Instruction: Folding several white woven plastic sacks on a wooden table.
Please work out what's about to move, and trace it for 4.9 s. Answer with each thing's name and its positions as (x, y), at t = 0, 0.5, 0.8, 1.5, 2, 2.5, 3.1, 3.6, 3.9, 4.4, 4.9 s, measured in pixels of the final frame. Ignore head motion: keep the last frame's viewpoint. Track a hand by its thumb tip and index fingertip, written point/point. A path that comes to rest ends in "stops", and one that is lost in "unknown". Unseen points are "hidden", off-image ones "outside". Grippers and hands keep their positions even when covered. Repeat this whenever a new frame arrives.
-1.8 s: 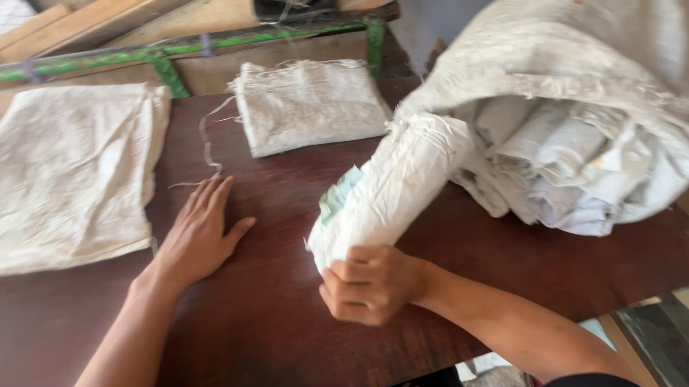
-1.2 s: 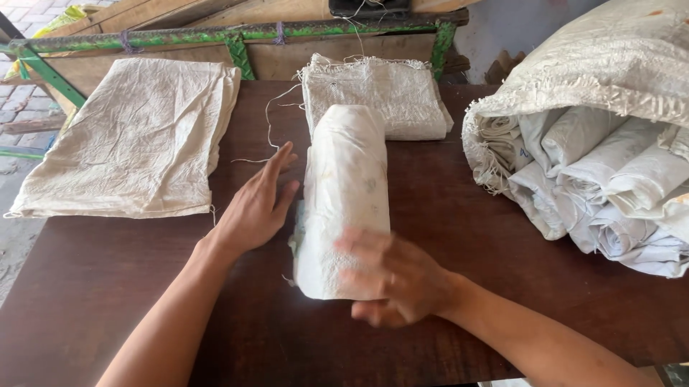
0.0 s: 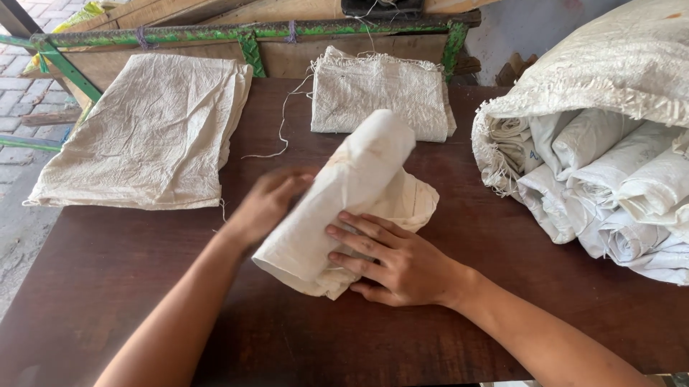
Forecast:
white printed woven sack: (344, 204) (348, 203) (341, 199) (334, 187) (330, 187) (338, 184) (342, 185) (351, 185) (354, 194) (350, 197) (360, 192)
left hand: (307, 177)/(321, 179) (332, 209)/(334, 183) (310, 197)/(318, 169) (254, 172)/(268, 137) (227, 169)/(221, 133) (231, 180)/(229, 162) (229, 178)/(227, 152) (251, 172)/(239, 154) (250, 171)/(240, 157) (249, 173)/(234, 160) (245, 146)/(261, 148)
right hand: (353, 292)/(329, 256) (349, 288)/(327, 259) (353, 288)/(344, 260) (361, 278)/(345, 257) (372, 261)/(385, 251) (404, 248)/(414, 209) (410, 255)/(410, 213) (412, 220)/(421, 218) (400, 251)/(409, 250) (386, 267)/(408, 259) (375, 255)/(356, 230)

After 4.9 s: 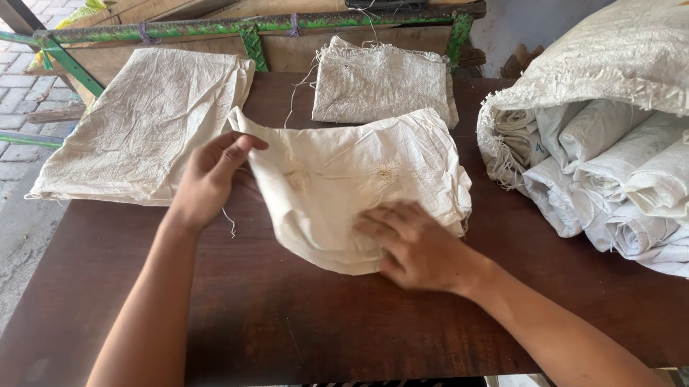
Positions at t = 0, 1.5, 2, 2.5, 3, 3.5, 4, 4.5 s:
white printed woven sack: (361, 188) (356, 192) (366, 197) (364, 185) (364, 183) (361, 182) (312, 195) (341, 226)
left hand: (245, 143)/(261, 145) (290, 166)/(283, 169) (296, 169)/(298, 166) (305, 166)/(278, 124) (304, 168)/(262, 118) (295, 157)/(278, 127) (239, 137)/(214, 125) (208, 140)/(232, 130)
right hand: (375, 251)/(356, 227) (423, 211)/(423, 189) (427, 195)/(422, 201) (422, 176)/(422, 173) (411, 170)/(426, 161) (418, 167)/(430, 150) (361, 312)/(334, 255) (380, 263)/(381, 224)

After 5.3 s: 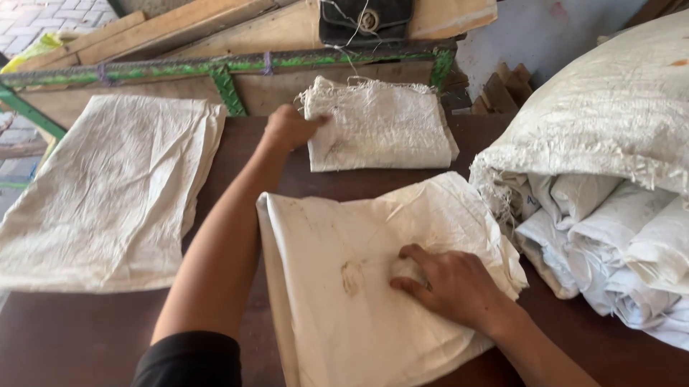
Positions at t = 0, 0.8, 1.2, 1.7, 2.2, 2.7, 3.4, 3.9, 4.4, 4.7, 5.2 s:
white printed woven sack: (382, 279) (397, 270) (400, 273) (389, 280) (383, 276) (366, 257) (367, 254) (368, 253) (359, 259) (338, 231) (341, 254)
frayed beige woven sack: (379, 125) (224, 64) (157, 150) (122, 169) stops
left hand: (329, 120)/(302, 133) (198, 98)/(177, 73) (123, 177)/(109, 192) (175, 203)/(132, 194) (288, 226)/(252, 257) (263, 196)/(252, 199) (266, 194)/(252, 193) (249, 184)/(251, 161) (278, 208)/(273, 202) (248, 186)/(244, 212) (292, 221)/(282, 180)
right hand: (395, 284)/(405, 255) (406, 270)/(416, 246) (404, 267)/(417, 251) (398, 281)/(408, 254) (390, 300)/(397, 262) (382, 318)/(377, 276) (388, 320)/(380, 277) (403, 284)/(398, 271) (436, 200)/(434, 182) (456, 162)/(460, 150) (420, 218)/(428, 205)

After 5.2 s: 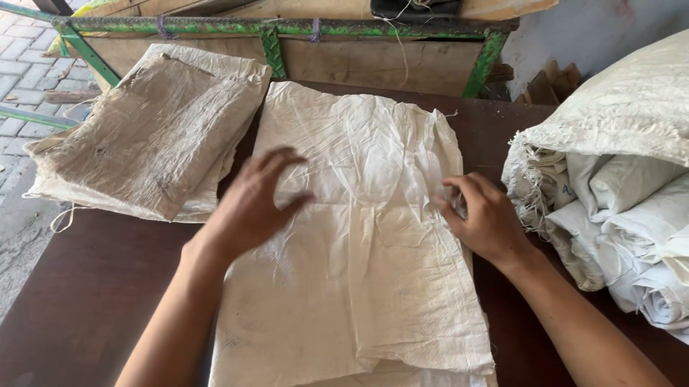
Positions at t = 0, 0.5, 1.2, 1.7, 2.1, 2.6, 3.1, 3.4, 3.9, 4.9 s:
white printed woven sack: (357, 231) (384, 229) (398, 229) (376, 226) (278, 213) (268, 224) (275, 219) (321, 221) (390, 226) (396, 238)
left hand: (311, 195)/(302, 154) (388, 268)/(381, 203) (391, 279)/(377, 173) (287, 168)/(299, 111) (290, 184)/(296, 131) (288, 237)/(289, 199) (335, 213)/(331, 170) (356, 220)/(349, 178) (366, 235)/(355, 189) (286, 168)/(277, 161)
right hand: (439, 197)/(447, 185) (430, 203)/(449, 195) (437, 206)/(404, 197) (432, 217)/(413, 198) (398, 243)/(399, 199) (400, 242)/(397, 193) (399, 236)/(398, 189) (399, 233)/(398, 188) (479, 157)/(456, 167) (492, 167)/(493, 181)

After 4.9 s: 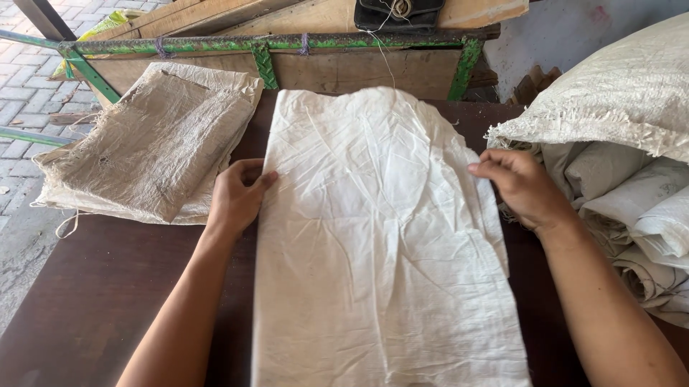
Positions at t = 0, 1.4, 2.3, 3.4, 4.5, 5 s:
white printed woven sack: (385, 236) (371, 238) (381, 109) (358, 144) (367, 151) (367, 172)
left hand: (277, 173)/(268, 166) (245, 216)/(281, 186) (251, 185)/(254, 181) (258, 189)/(249, 193) (336, 228)/(319, 191) (334, 209)/(312, 217)
right hand: (475, 164)/(477, 177) (481, 212)/(432, 196) (465, 176)/(456, 179) (463, 171)/(469, 185) (433, 197)/(425, 185) (413, 209)/(394, 184)

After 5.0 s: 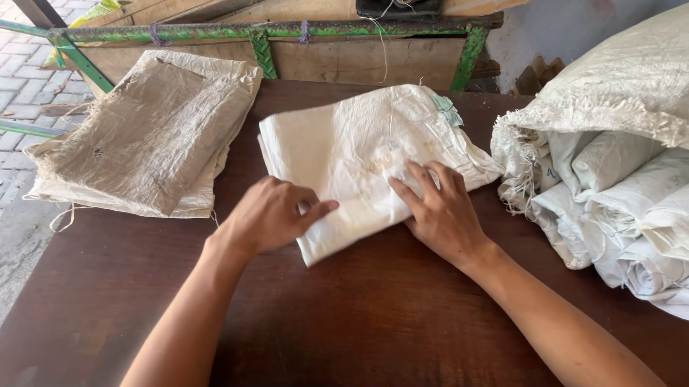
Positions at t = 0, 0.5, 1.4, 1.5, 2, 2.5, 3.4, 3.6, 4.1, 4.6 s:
white printed woven sack: (368, 167) (346, 198) (376, 192) (374, 191) (369, 141) (368, 144) (365, 164) (362, 166) (361, 166) (357, 169)
left hand: (335, 204)/(312, 212) (253, 162)/(255, 159) (311, 208)/(322, 184) (310, 212)/(316, 188) (308, 166)/(292, 189) (306, 163)/(291, 190) (331, 174)/(310, 131) (359, 210)/(350, 159) (357, 213)/(345, 163) (363, 213)/(349, 165)
right hand: (414, 204)/(395, 179) (405, 198)/(386, 195) (426, 201)/(415, 179) (425, 206)/(416, 180) (438, 167)/(432, 186) (433, 169)/(427, 173) (414, 188)/(413, 167) (407, 195)/(413, 171) (392, 228)/(386, 179) (394, 223)/(384, 186)

